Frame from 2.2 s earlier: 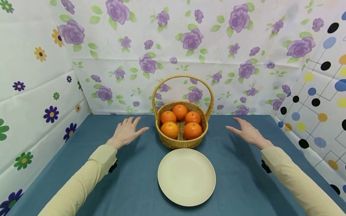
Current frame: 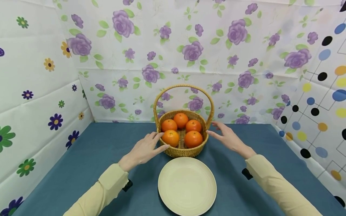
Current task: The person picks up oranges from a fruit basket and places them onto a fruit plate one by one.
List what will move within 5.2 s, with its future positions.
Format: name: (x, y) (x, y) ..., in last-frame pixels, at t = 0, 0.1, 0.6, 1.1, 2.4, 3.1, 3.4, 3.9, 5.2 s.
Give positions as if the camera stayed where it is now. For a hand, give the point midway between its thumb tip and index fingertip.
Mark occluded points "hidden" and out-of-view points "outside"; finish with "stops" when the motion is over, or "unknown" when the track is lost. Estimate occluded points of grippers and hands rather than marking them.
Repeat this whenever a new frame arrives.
left hand: (164, 139) (165, 140) (166, 144) (168, 149) (169, 156) (169, 161) (169, 163) (169, 165) (166, 164)
right hand: (207, 127) (206, 127) (201, 126) (199, 125) (194, 127) (193, 129) (192, 130) (190, 130) (187, 132)

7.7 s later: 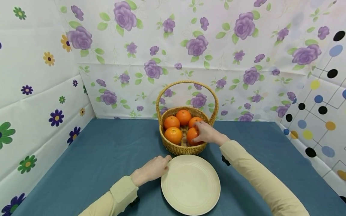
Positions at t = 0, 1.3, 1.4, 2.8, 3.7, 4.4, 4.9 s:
large deep-orange orange: (195, 136) (194, 132) (194, 132) (190, 135) (188, 142) (186, 150) (185, 155)
right hand: (190, 133) (189, 129) (189, 129) (186, 132) (184, 140) (182, 147) (181, 153)

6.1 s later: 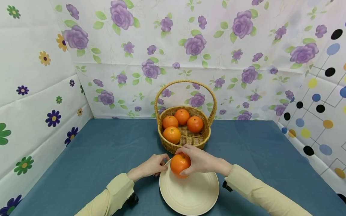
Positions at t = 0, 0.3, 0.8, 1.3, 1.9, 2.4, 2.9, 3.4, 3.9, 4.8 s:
right hand: (176, 163) (176, 163) (175, 164) (174, 164) (174, 164) (174, 158) (176, 152) (177, 148) (178, 140) (179, 132)

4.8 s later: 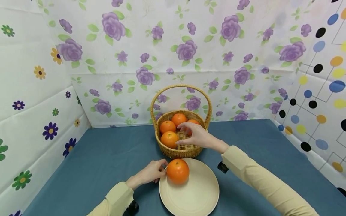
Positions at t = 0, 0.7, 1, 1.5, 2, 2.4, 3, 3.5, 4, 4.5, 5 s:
right hand: (175, 136) (177, 131) (177, 129) (176, 127) (174, 127) (173, 126) (171, 127) (170, 130) (168, 133) stops

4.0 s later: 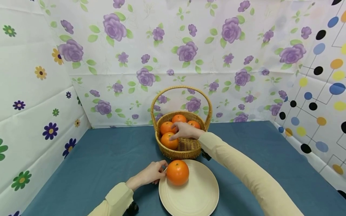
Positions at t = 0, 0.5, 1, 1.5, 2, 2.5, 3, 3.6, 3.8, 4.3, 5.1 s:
lighter yellowish orange: (170, 141) (170, 141) (170, 141) (170, 141) (170, 141) (169, 142) (170, 141) (172, 139) (172, 139) (173, 137) (174, 136)

